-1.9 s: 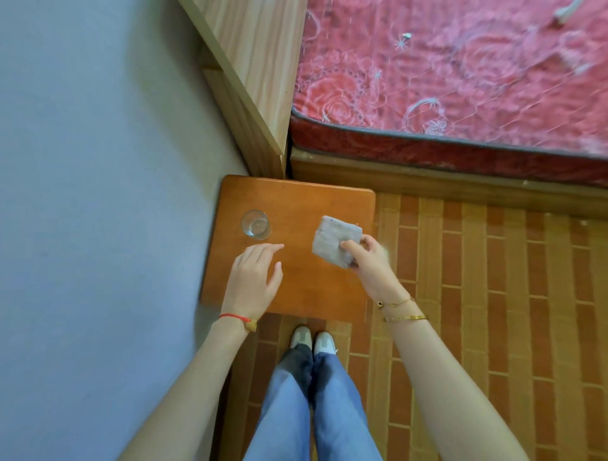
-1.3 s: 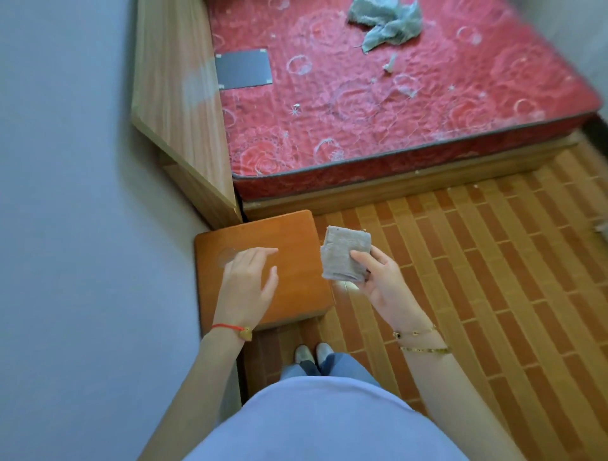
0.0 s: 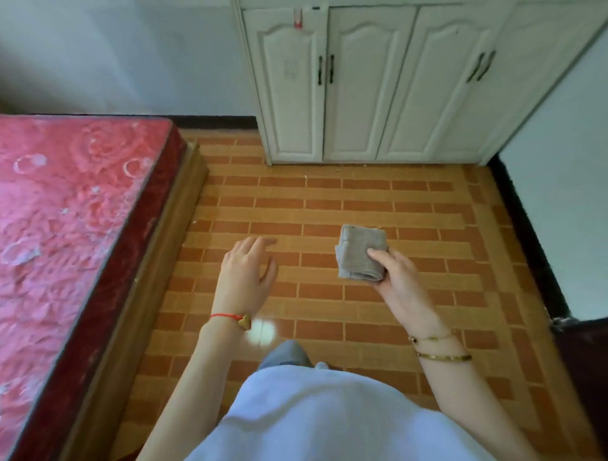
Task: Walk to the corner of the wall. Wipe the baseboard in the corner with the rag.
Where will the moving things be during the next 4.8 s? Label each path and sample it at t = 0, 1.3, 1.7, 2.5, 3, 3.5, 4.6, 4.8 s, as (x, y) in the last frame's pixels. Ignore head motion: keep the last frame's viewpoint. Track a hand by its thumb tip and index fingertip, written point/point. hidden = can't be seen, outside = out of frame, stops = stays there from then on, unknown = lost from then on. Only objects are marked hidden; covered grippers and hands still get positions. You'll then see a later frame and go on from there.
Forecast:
folded grey rag: (361, 253) (495, 119) (564, 83) (586, 70) (574, 86) (509, 157) (487, 164) (488, 168)
left hand: (270, 262)/(272, 246) (445, 87)/(450, 85) (509, 57)/(515, 54) (545, 45)/(548, 47) (538, 74)/(538, 77) (485, 147)/(487, 146) (458, 183)/(460, 179) (458, 183)/(460, 179)
right hand: (369, 253)/(360, 242) (501, 117)/(500, 114) (574, 77)/(569, 80) (593, 68)/(588, 69) (579, 80)/(573, 87) (511, 154)/(509, 157) (487, 167)/(486, 169) (490, 172)/(489, 173)

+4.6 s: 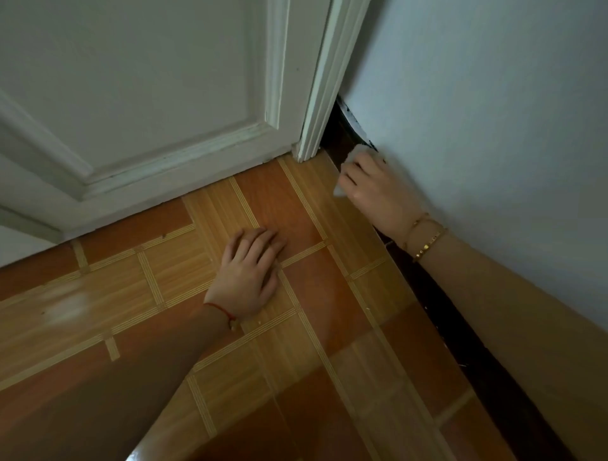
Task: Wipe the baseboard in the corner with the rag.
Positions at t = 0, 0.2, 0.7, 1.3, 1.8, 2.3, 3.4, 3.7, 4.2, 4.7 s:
folded grey rag: (353, 163) (359, 175) (348, 151) (356, 159) (358, 171) (351, 152) (375, 191) (368, 185) (371, 171) (421, 254)
right hand: (355, 180)/(353, 180) (372, 198)/(369, 192) (362, 175)/(355, 152) (374, 187)/(365, 166) (372, 203)/(360, 180) (365, 185)/(356, 168) (392, 225)/(382, 206) (386, 220)/(376, 205) (386, 202)/(376, 186) (444, 280)/(429, 254)

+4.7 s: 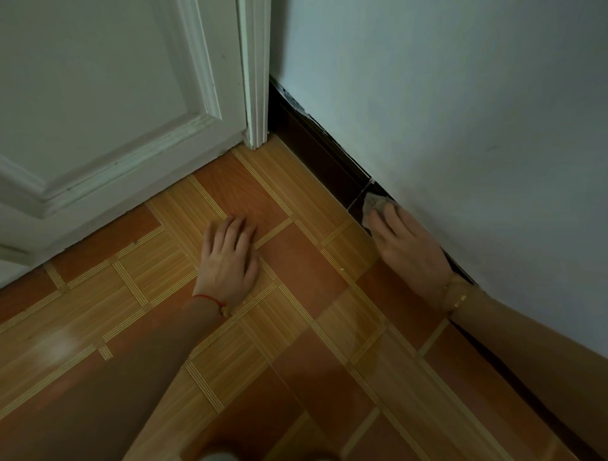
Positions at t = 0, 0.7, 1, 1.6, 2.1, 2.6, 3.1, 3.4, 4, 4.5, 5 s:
folded grey rag: (375, 206) (370, 220) (321, 148) (294, 131) (310, 149) (299, 125) (384, 234) (347, 177) (375, 223) (381, 227) (380, 225)
left hand: (255, 251)/(250, 224) (279, 260)/(274, 231) (279, 260)/(275, 229) (280, 261)/(275, 229) (280, 260)/(275, 229) (279, 262)/(275, 231) (285, 265)/(280, 236) (300, 272)/(296, 247) (300, 272)/(297, 245) (300, 271)/(297, 246) (316, 282)/(317, 254)
right hand: (399, 224)/(382, 206) (385, 234)/(373, 216) (336, 167)/(327, 161) (303, 152)/(303, 148) (321, 165)/(315, 162) (313, 159)/(310, 157) (405, 258)/(395, 241) (361, 188)/(354, 190) (395, 238)/(386, 229) (402, 249)/(387, 232) (397, 241)/(384, 230)

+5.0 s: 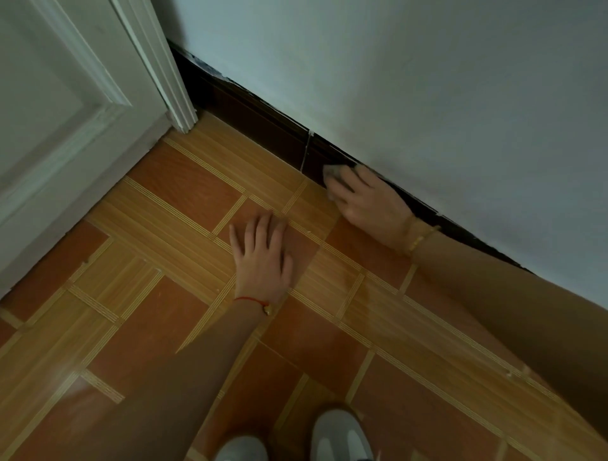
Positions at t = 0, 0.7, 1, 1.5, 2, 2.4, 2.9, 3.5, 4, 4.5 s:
folded grey rag: (333, 176) (381, 211) (340, 168) (328, 171) (324, 169) (240, 110) (257, 122) (204, 86) (297, 151) (307, 158)
left hand: (286, 250)/(280, 222) (289, 248)/(281, 222) (289, 249)/(281, 222) (266, 249)/(257, 221) (237, 243)/(227, 216) stops
right hand: (353, 188)/(339, 180) (403, 217)/(387, 206) (365, 186)/(343, 173) (346, 182)/(339, 176) (346, 185)/(328, 169) (254, 126)/(255, 126) (274, 133)/(267, 130) (219, 112)/(222, 108) (316, 160)/(310, 155) (334, 176)/(319, 168)

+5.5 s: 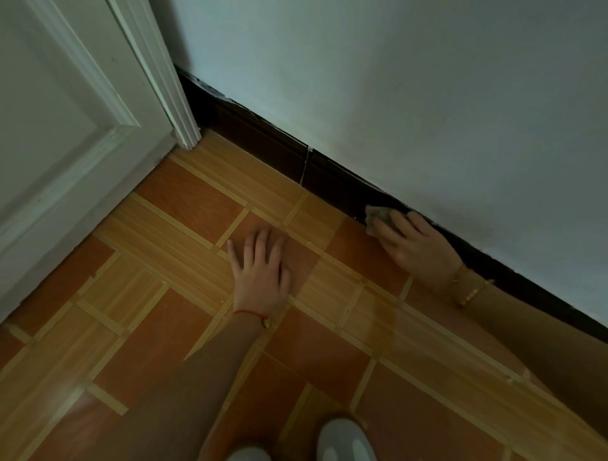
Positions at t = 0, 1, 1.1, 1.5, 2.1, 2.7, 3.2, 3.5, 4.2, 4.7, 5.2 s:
folded grey rag: (379, 218) (400, 233) (416, 243) (387, 215) (437, 252) (441, 257) (431, 256) (420, 246) (460, 278) (443, 253) (484, 278)
left hand: (286, 264)/(279, 241) (286, 264)/(280, 239) (288, 267)/(287, 240) (333, 280)/(334, 253) (340, 278)/(339, 254) (338, 278)/(340, 252) (338, 277)/(340, 252) (340, 278)/(341, 252) (343, 278)/(341, 251) (345, 289)/(339, 264) (384, 311)/(377, 283)
right hand: (406, 234)/(386, 218) (427, 250)/(405, 232) (445, 262)/(425, 243) (403, 233)/(391, 219) (454, 265)/(437, 247) (449, 285)/(444, 250) (454, 289)/(437, 254) (436, 269)/(419, 243) (481, 304)/(467, 278) (466, 276)/(449, 254) (498, 302)/(486, 274)

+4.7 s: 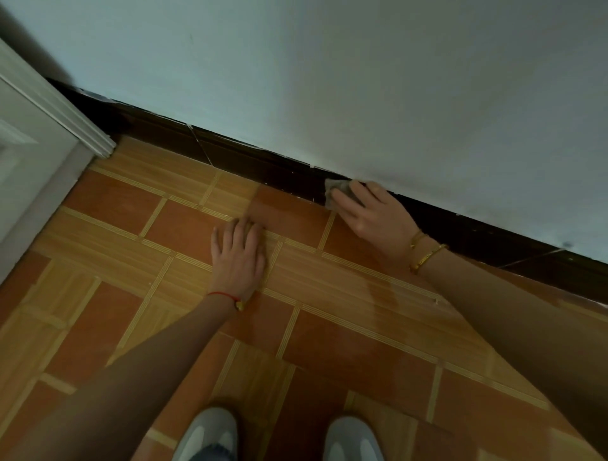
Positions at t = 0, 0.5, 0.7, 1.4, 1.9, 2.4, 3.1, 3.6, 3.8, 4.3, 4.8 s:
folded grey rag: (337, 192) (378, 206) (343, 189) (359, 194) (436, 230) (371, 214) (394, 214) (408, 218) (449, 235) (340, 191) (430, 235)
left hand: (260, 248)/(255, 227) (298, 260)/(294, 238) (304, 264)/(299, 239) (304, 264)/(299, 237) (304, 265)/(299, 238) (303, 265)/(299, 238) (303, 267)/(299, 239) (305, 265)/(300, 238) stops
right hand: (363, 209)/(342, 192) (397, 226)/(378, 202) (363, 203)/(345, 189) (376, 210)/(356, 192) (469, 246)/(437, 226) (388, 228)/(376, 213) (410, 223)/(392, 208) (429, 238)/(411, 215) (471, 251)/(451, 231) (355, 197)/(352, 196) (461, 245)/(439, 230)

